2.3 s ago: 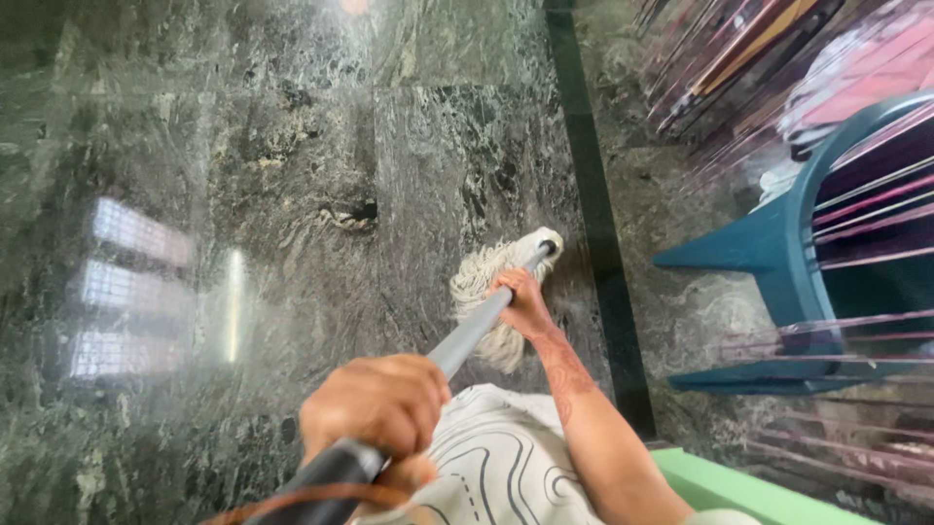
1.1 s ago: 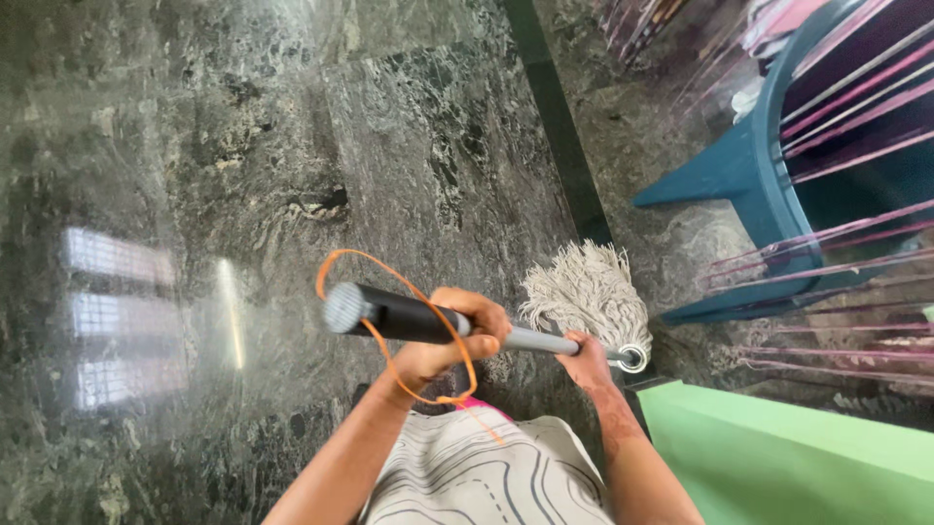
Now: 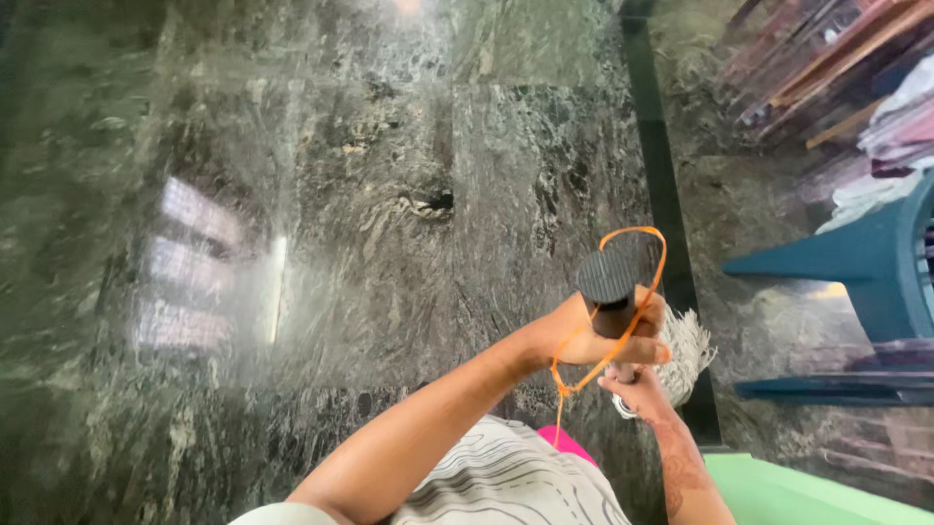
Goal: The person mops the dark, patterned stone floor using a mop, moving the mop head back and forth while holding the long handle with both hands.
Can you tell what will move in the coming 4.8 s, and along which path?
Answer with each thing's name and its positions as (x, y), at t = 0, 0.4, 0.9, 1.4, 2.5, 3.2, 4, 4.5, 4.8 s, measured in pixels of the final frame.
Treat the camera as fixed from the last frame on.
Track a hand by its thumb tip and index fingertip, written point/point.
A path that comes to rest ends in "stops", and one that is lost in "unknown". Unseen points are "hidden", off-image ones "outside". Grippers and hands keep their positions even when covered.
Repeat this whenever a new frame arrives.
string mop with grey handle: (628, 365) (632, 373) (740, 448) (654, 362) (611, 304) (461, 295) (463, 280) (382, 248) (287, 252)
left hand: (662, 359)/(628, 346) (671, 336)/(630, 328) outside/(820, 514) (677, 348)/(653, 324) (658, 278)/(619, 271) (402, 245)/(384, 259) (402, 262)/(372, 257) (295, 199)/(273, 216) (156, 178)/(134, 199)
right hand: (600, 384)/(609, 382) (610, 391)/(618, 385) (673, 400)/(678, 391) (631, 378)/(639, 368) (587, 311)/(597, 307) (479, 322)/(491, 326) (473, 278)/(478, 276) (409, 267)/(420, 260) (347, 279)/(357, 275)

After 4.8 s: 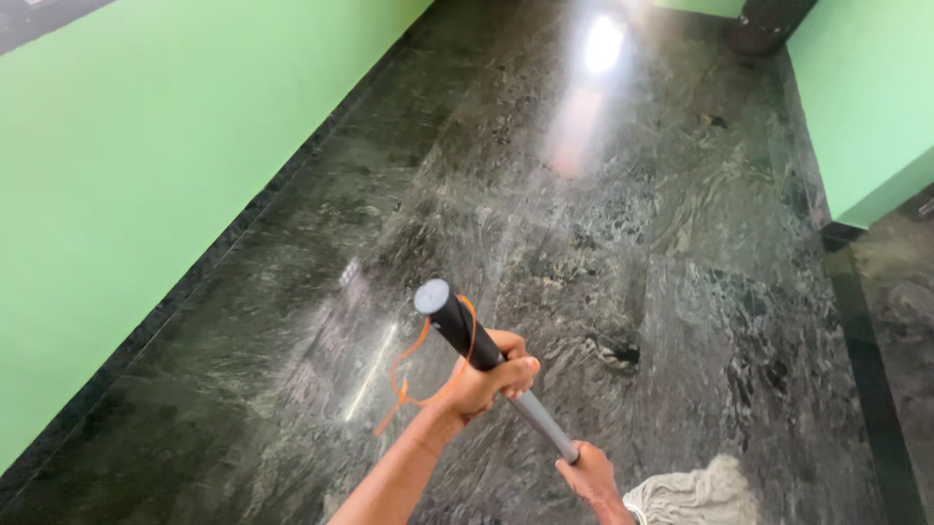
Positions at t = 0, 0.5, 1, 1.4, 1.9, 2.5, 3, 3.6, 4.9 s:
string mop with grey handle: (552, 432) (571, 446) (570, 434) (551, 431) (477, 432) (427, 386) (428, 389) (429, 403) (340, 397)
left hand: (537, 364)/(508, 378) (582, 401)/(546, 401) (537, 439)/(532, 443) (535, 417)/(500, 411) (425, 357)/(402, 364) (361, 410)/(335, 400) (387, 382)/(368, 380) (392, 373)/(374, 378) (237, 360)/(236, 372)
right hand: (560, 459)/(566, 455) (566, 462)/(575, 458) (567, 430)/(573, 430) (548, 440)/(557, 444) (502, 452)/(505, 449) (451, 395)/(454, 385) (437, 399)/(445, 394) (444, 418)/(452, 414) (367, 411)/(381, 403)

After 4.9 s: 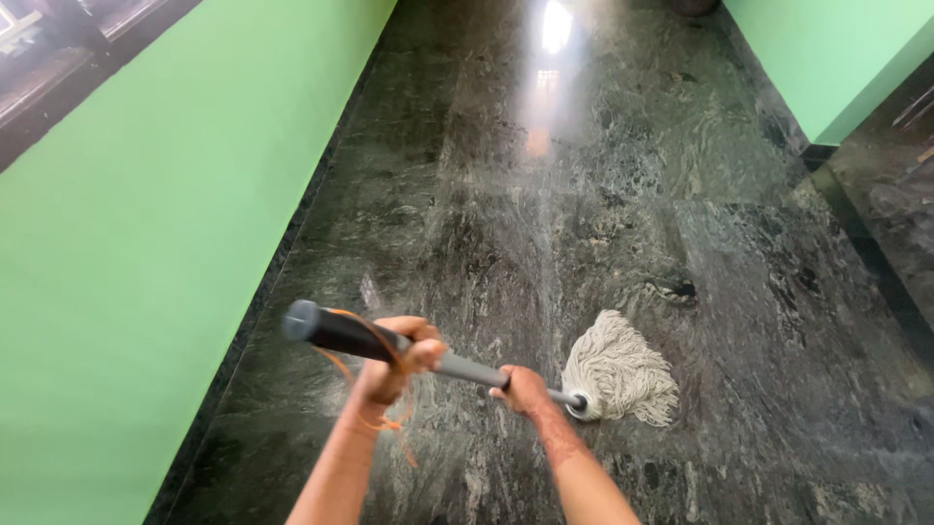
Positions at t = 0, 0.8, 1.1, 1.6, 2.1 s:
string mop with grey handle: (489, 376) (575, 470) (561, 449) (521, 416) (555, 451)
left hand: (436, 345)/(427, 360) (545, 466)/(521, 463) (551, 495)/(510, 482) (522, 448)/(495, 448) (507, 387)/(492, 398)
right hand: (491, 392)/(501, 382) (583, 473)/(588, 472) (553, 442)/(564, 419) (502, 426)/(507, 416) (540, 476)/(541, 464)

